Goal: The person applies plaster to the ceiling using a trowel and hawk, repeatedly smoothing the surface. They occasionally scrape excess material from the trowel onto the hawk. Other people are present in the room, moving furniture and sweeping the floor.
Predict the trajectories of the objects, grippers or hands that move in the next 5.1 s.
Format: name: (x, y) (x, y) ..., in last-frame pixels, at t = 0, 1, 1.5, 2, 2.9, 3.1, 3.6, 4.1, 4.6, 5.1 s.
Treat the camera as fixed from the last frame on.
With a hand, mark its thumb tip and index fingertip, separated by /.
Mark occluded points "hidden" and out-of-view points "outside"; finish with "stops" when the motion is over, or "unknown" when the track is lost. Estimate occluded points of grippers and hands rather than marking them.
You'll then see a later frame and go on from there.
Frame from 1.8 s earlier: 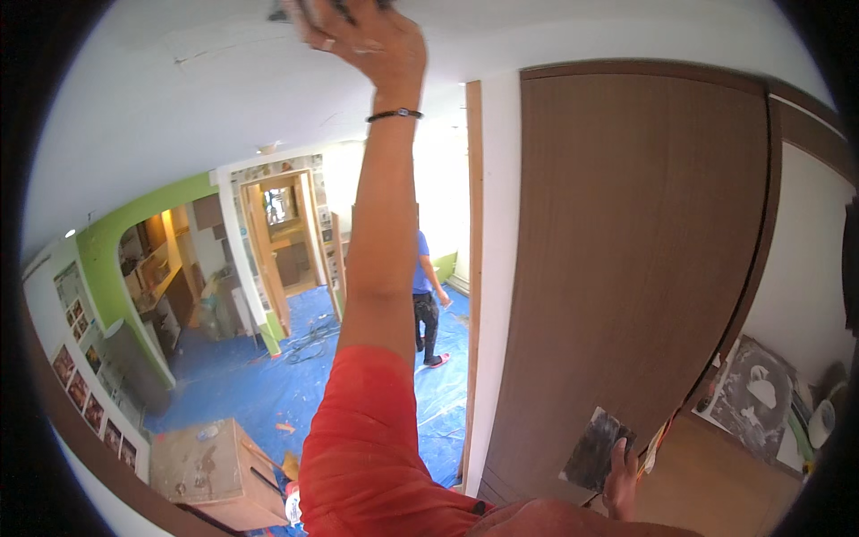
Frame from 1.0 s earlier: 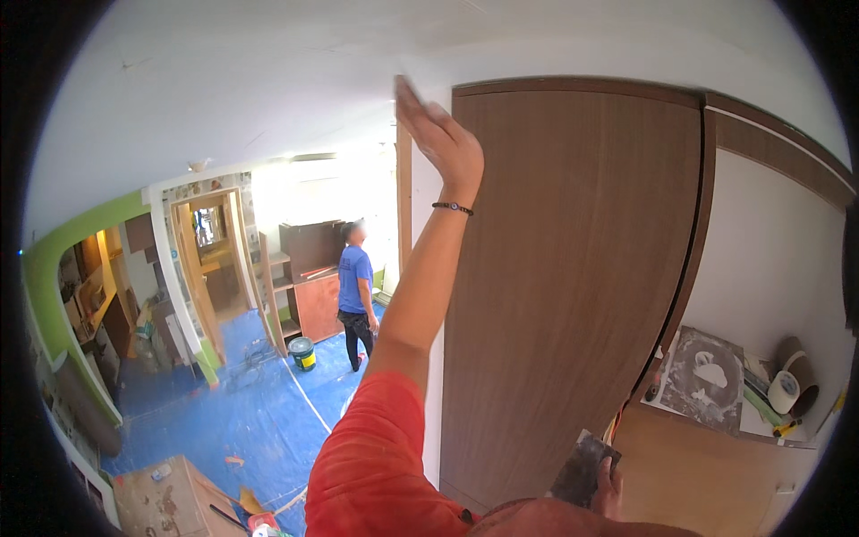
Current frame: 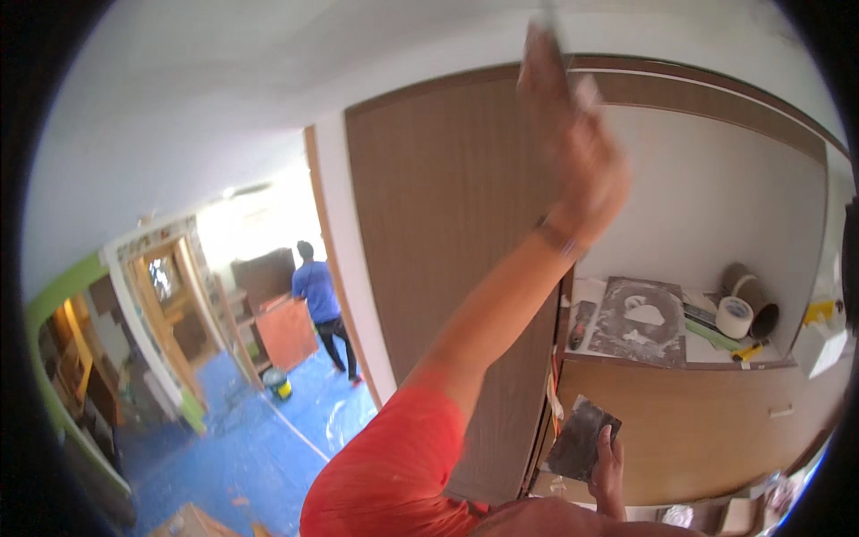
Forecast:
grey metal plaster scraper blade: (554, 56) hidden hidden (445, 449) (433, 434) (431, 428) (414, 397) (404, 389) (623, 303) (634, 329)
dark plaster-stained metal plate: (582, 439) (614, 416) (546, 403) (548, 392) (538, 389) (543, 383) (522, 335) (565, 389) (674, 402) (665, 389)
left hand: (588, 95)/(541, 43) (518, 444)/(517, 419) (485, 413)/(490, 398) (421, 440)/(425, 427) (431, 431)/(432, 418) (425, 423)/(426, 409) (388, 402)/(376, 377) (386, 398)/(372, 368) (635, 288)/(622, 283) (633, 342)/(624, 339)
right hand: (611, 427)/(591, 429) (641, 413)/(628, 406) (588, 400)/(571, 390) (558, 395)/(543, 382) (568, 379)/(546, 372) (575, 374)/(556, 361) (560, 333)/(540, 317) (595, 388)/(583, 373) (699, 404)/(689, 394) (689, 384)/(680, 382)

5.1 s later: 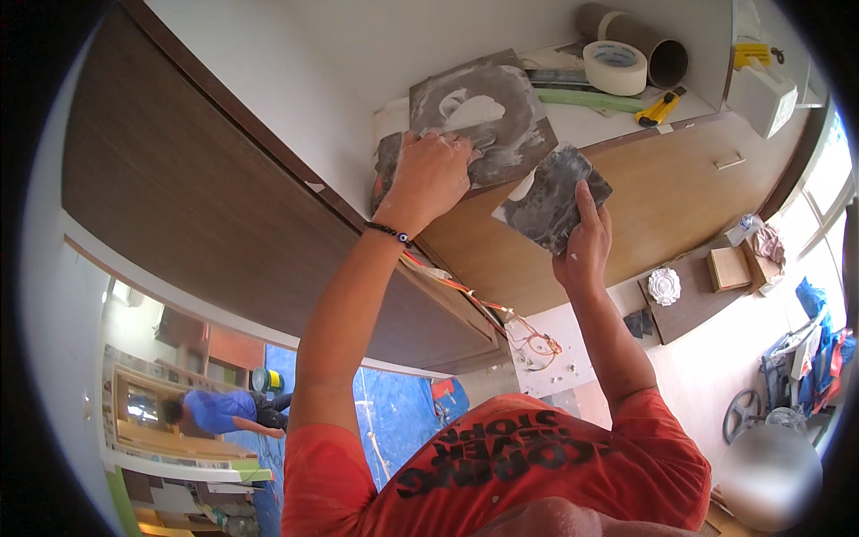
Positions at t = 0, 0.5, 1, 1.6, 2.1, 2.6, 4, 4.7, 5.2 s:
grey metal plaster scraper blade: (463, 140) (451, 152) (438, 134) (485, 114) (433, 104) (402, 309) (334, 421) (329, 442) (262, 460)
dark plaster-stained metal plate: (553, 199) (561, 233) (593, 215) (555, 192) (549, 203) (459, 271) (336, 374) (320, 411) (265, 399)
left hand: (470, 156)/(458, 157) (432, 175)/(437, 157) (432, 153)/(454, 123) (494, 115)/(482, 114) (417, 105)/(424, 116) (403, 338)/(405, 309) (352, 433)/(329, 420) (310, 438)/(319, 427) (260, 468)/(256, 463)
right hand: (586, 183)/(572, 179) (600, 225)/(581, 210) (633, 205)/(613, 188) (590, 175)/(575, 173) (591, 185)/(572, 173) (480, 239)/(451, 231) (340, 367)/(333, 384) (310, 400)/(308, 410) (260, 383)/(253, 377)

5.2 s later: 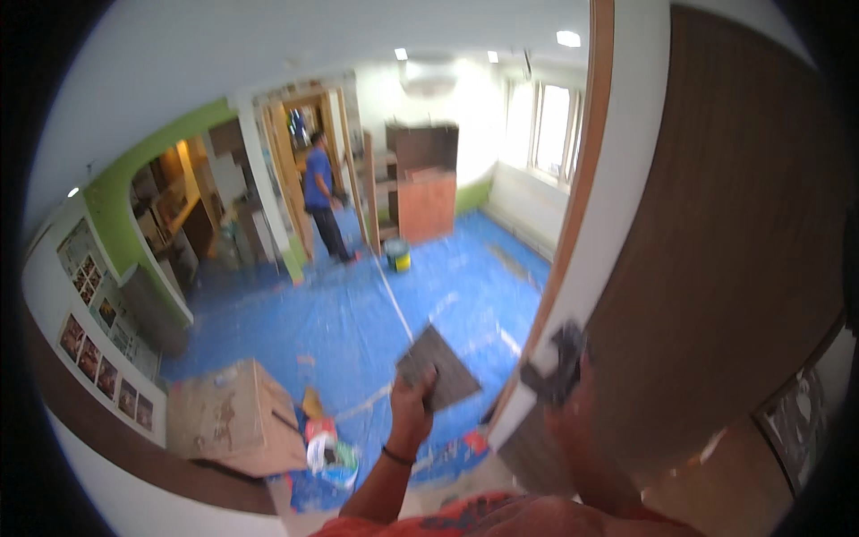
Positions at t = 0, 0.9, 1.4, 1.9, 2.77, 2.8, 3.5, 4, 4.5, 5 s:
grey metal plaster scraper blade: (439, 368) outside outside outside outside hidden hidden outside outside hidden
dark plaster-stained metal plate: (554, 364) (590, 355) (596, 379) (617, 418) (628, 428) (628, 423) (597, 394) (600, 392) (593, 393) (589, 396)
left hand: (429, 371)/(422, 355) (154, 18)/(147, 12) unknown
right hand: (584, 359)/(570, 337) (604, 363)/(607, 347) (608, 390)/(613, 372) (637, 432)/(631, 420) (656, 432)/(658, 425) (656, 430)/(658, 423) (626, 397)/(613, 387) (613, 405)/(622, 387) (620, 394)/(605, 385) (603, 407)/(609, 392)

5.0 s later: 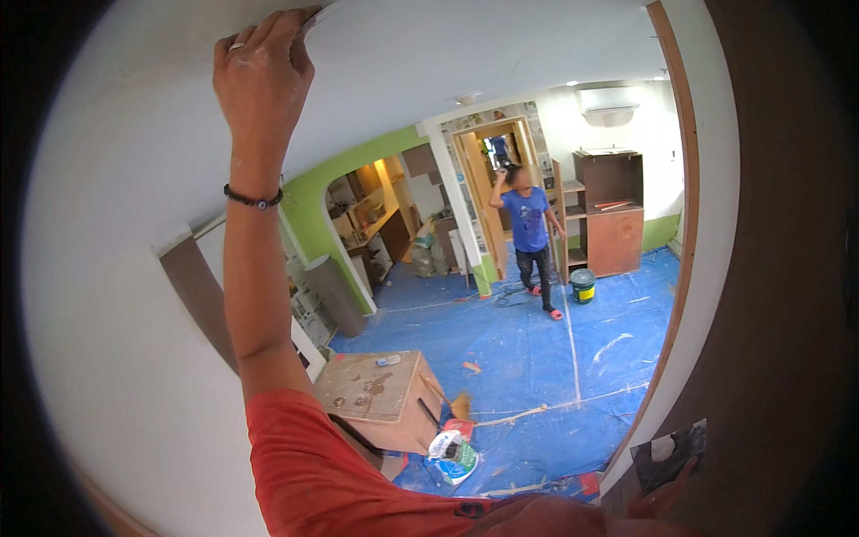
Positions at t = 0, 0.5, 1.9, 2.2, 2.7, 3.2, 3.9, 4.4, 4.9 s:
grey metal plaster scraper blade: (306, 17) (333, 8) hidden (505, 175) (548, 405) (536, 339) (295, 68) (279, 73) (272, 84)
dark plaster-stained metal plate: (670, 455) (662, 450) (660, 450) (665, 444) (647, 405) (585, 427) (666, 480) (653, 455) (650, 454)
left hand: (300, 26)/(306, 16) (308, 20)/(318, 8) outside (489, 184)/(489, 166) (538, 392)/(546, 384) (519, 326)/(526, 314) (305, 78)/(301, 52) (288, 80)/(287, 53) (305, 89)/(255, 81)
right hand: (674, 472)/(692, 459) (654, 465)/(679, 448) (650, 470)/(678, 457) (661, 471)/(682, 448) (674, 414)/(669, 401) (600, 419)/(601, 407) (663, 490)/(672, 482) (657, 466)/(663, 461) (656, 468)/(665, 461)

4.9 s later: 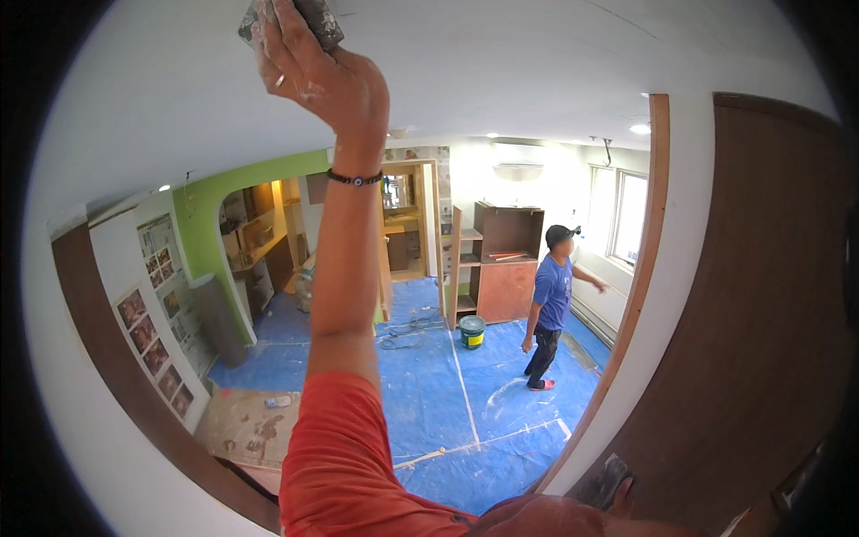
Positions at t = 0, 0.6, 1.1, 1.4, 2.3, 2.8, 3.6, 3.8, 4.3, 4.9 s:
grey metal plaster scraper blade: (295, 21) (524, 50) (445, 46) (327, 1) (523, 22) outside (589, 32) (565, 61) outside (619, 78)
dark plaster-stained metal plate: (607, 482) hidden hidden hidden (623, 512) (625, 507) (629, 521) (627, 514) (625, 511) (630, 534)
left hand: (326, 52)/(283, 3) (521, 67)/(545, 29) (445, 60)/(471, 26) (371, 27)/outside (511, 38)/(556, 20) (428, 15)/outside (579, 48)/(618, 34) (555, 76)/(595, 60) (488, 24)/outside (618, 94)/(647, 77)

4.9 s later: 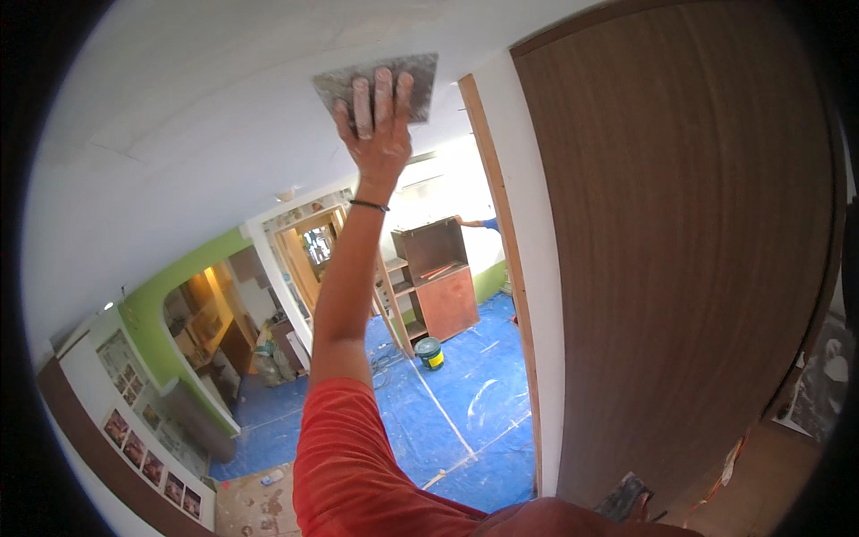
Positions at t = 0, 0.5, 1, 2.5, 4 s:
grey metal plaster scraper blade: (378, 91) (255, 157) (271, 84) (408, 442) (169, 174)
dark plaster-stained metal plate: (623, 498) (613, 483) (614, 483) (518, 439) (596, 463)
left hand: (388, 105)/(403, 76) (272, 169)/(248, 143) (301, 97)/(253, 77) (403, 447)/(409, 442) (182, 173)/(180, 148)
right hand: (640, 497)/(627, 498) (629, 479)/(620, 477) (630, 483)/(619, 478) (523, 443)/(536, 418) (614, 451)/(622, 460)

